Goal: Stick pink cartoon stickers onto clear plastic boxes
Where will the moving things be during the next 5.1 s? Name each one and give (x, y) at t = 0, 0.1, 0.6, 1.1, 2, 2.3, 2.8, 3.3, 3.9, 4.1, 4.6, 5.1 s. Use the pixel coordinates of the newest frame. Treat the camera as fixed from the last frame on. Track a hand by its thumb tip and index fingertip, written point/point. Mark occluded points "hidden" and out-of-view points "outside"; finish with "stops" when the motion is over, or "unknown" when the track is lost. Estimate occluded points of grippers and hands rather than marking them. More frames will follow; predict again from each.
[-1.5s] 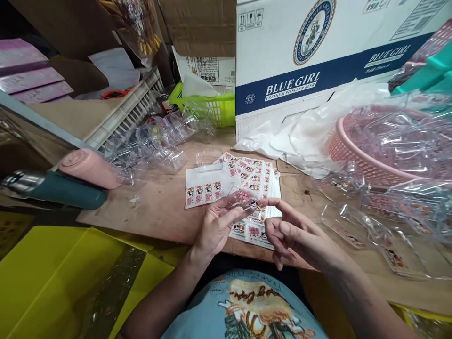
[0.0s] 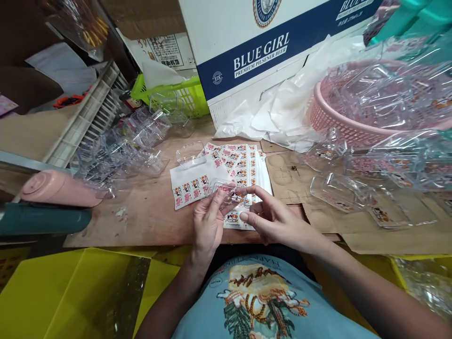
clear plastic box: (227, 194) (228, 194) (233, 195) outside hidden hidden hidden hidden hidden hidden hidden hidden
clear plastic box: (189, 156) (189, 156) (189, 156) (189, 156) (189, 156) (189, 156) (189, 156) (189, 156) (189, 156) (189, 156) (189, 156) (180, 151)
mostly used sticker sheet: (196, 183) (196, 183) (196, 183) (196, 183) (240, 209) (238, 210) (238, 210) (241, 213) (249, 222) (250, 221) (220, 207) (185, 199)
pink cartoon sticker: hidden hidden hidden hidden (248, 168) (244, 169) (247, 172) (252, 173) (256, 173) (254, 168) (244, 169) (247, 164)
left hand: (223, 195)/(225, 193) (223, 195)/(225, 193) (236, 195)/(231, 191) unknown
right hand: (240, 216)/(236, 198) (240, 216)/(237, 198) (249, 216)/(254, 178) outside (250, 190)/(249, 189) (249, 174)/(247, 170) (254, 156)/(254, 161) (252, 161)/(252, 166) (247, 171)/(246, 176) (257, 156)/(257, 163) (256, 176)/(248, 168) (262, 167)/(255, 168)

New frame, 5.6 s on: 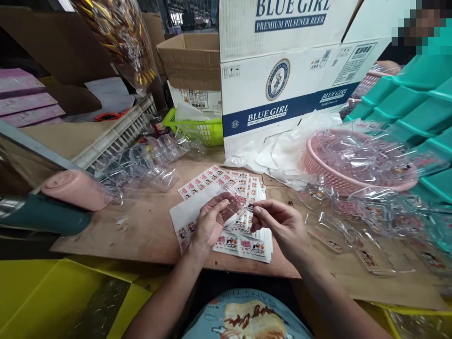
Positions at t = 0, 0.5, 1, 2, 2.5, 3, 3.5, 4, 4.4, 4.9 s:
clear plastic box: (232, 206) (235, 211) (237, 214) (238, 217) (368, 202) (425, 199) hidden hidden hidden hidden
mostly used sticker sheet: (192, 221) (192, 221) (192, 221) (192, 221) (192, 221) (187, 210) (242, 201) (235, 206) (237, 213) (245, 211)
full pink sticker sheet: (201, 184) (201, 184) (201, 184) (201, 184) (201, 184) (201, 184) (195, 208) (188, 209) stops
pink cartoon sticker: (246, 207) (240, 206) (240, 214) (242, 216) (349, 203) hidden hidden hidden hidden hidden
left hand: (230, 202)/(229, 195) (237, 213)/(239, 208) (243, 221)/(243, 215) (238, 220)/(244, 217) (272, 222)/(266, 204) (211, 212)/(215, 207) (238, 214)/(226, 185) (224, 207)/(222, 198) (226, 212)/(226, 202) (221, 203)/(225, 210)
right hand: (255, 209)/(253, 210) (249, 205)/(248, 209) (250, 216)/(249, 223) (248, 219)/(254, 227) (366, 215)/(384, 184) (418, 196)/(449, 172) (258, 202)/(261, 193) (260, 184)/(263, 175) (230, 210)/(224, 199) (227, 213)/(219, 213)

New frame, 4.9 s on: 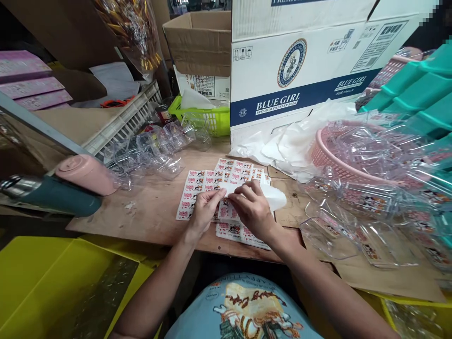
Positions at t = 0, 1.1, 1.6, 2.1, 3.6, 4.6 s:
clear plastic box: (169, 167) (159, 174) (189, 184) (213, 177) (228, 196) (229, 196)
pink cartoon sticker: (227, 197) (246, 165) (201, 154) (238, 164) (235, 194) (232, 195)
left hand: (228, 192)/(231, 199) (179, 179)/(175, 163) (191, 194)/(191, 181) (204, 193)/(209, 182) (232, 203)/(233, 193) (231, 202)/(229, 193)
right hand: (233, 201)/(225, 200) (239, 205)/(254, 169) (201, 193)/(203, 161) (237, 174)/(246, 156) (257, 235)/(247, 199) (253, 233)/(245, 200)

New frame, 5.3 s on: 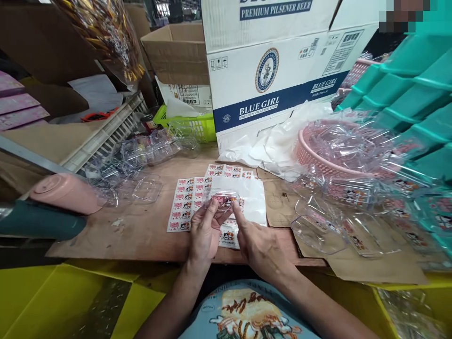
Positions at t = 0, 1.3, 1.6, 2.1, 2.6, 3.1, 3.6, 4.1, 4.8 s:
clear plastic box: (224, 201) (287, 201) (266, 214) (247, 220) (248, 221) (246, 219) (238, 222) stops
pink cartoon sticker: (225, 201) (295, 208) (267, 215) (247, 222) (248, 222) (246, 221) (238, 222) (235, 225) (237, 221)
left hand: (218, 202)/(219, 201) (253, 196)/(266, 200) (249, 221)/(251, 197) (240, 228)/(241, 204) (239, 224)/(238, 204) (239, 224)/(237, 203) (227, 226)/(234, 218) (223, 216)/(229, 216) (224, 228)/(233, 227)
right hand: (244, 229)/(240, 202) (300, 210)/(291, 191) (279, 213)/(268, 203) (257, 220)/(250, 208) (259, 219)/(252, 209) (255, 222)/(250, 210) (252, 217)/(243, 214) (243, 222)/(239, 215) (245, 218)/(240, 214)

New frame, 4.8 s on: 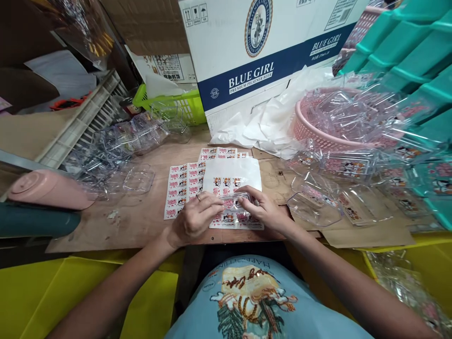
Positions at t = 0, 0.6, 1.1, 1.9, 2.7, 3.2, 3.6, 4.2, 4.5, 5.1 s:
clear plastic box: (230, 204) (231, 205) (233, 203) (229, 203) (232, 203) (235, 207) (360, 180) hidden hidden hidden
mostly used sticker sheet: (232, 178) (232, 178) (232, 178) (232, 178) (232, 178) (232, 178) (232, 178) (227, 177) (204, 169) (214, 201)
left hand: (218, 212)/(227, 209) (220, 199)/(226, 200) (223, 203)/(233, 201) (216, 210)/(227, 209) (229, 198)/(228, 188) (233, 205)/(234, 194) unknown
right hand: (240, 200)/(235, 197) (239, 198)/(235, 196) (240, 198)/(235, 196) (235, 196)/(234, 198) (237, 196)/(234, 196) (251, 200)/(245, 196) (342, 184)/(355, 161) (223, 175)/(221, 160) (210, 168)/(212, 157) (216, 167)/(221, 169)

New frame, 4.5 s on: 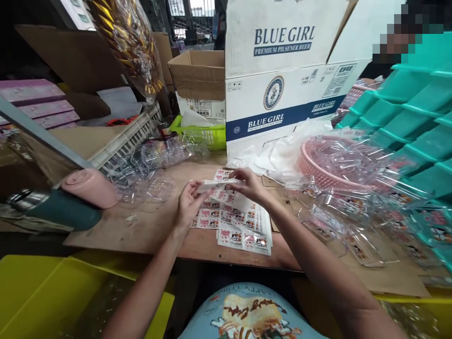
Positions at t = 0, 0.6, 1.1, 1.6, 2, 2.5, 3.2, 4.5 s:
clear plastic box: (160, 191) (160, 191) (160, 191) (160, 191) (160, 191) (160, 191) (166, 192) (226, 206)
mostly used sticker sheet: (220, 188) (228, 217) (225, 229) (228, 222) (226, 212) (215, 196) (189, 205) (189, 205)
pink cartoon sticker: hidden (225, 197) (226, 201) (229, 196) (248, 173) (238, 190) (257, 176) (230, 202)
left hand: (213, 195)/(210, 188) (219, 204)/(217, 202) (223, 203)/(228, 202) (229, 199)/(232, 196) (222, 197)/(223, 194) (235, 209)/(238, 185) (193, 195)/(186, 177) (227, 209)/(228, 201)
right hand: (226, 187)/(229, 179) (234, 187)/(237, 190) (223, 201)/(221, 204) (230, 194)/(230, 198) (254, 173)/(251, 179) (248, 197)/(241, 191) (266, 189)/(266, 179) (256, 240)/(241, 207)

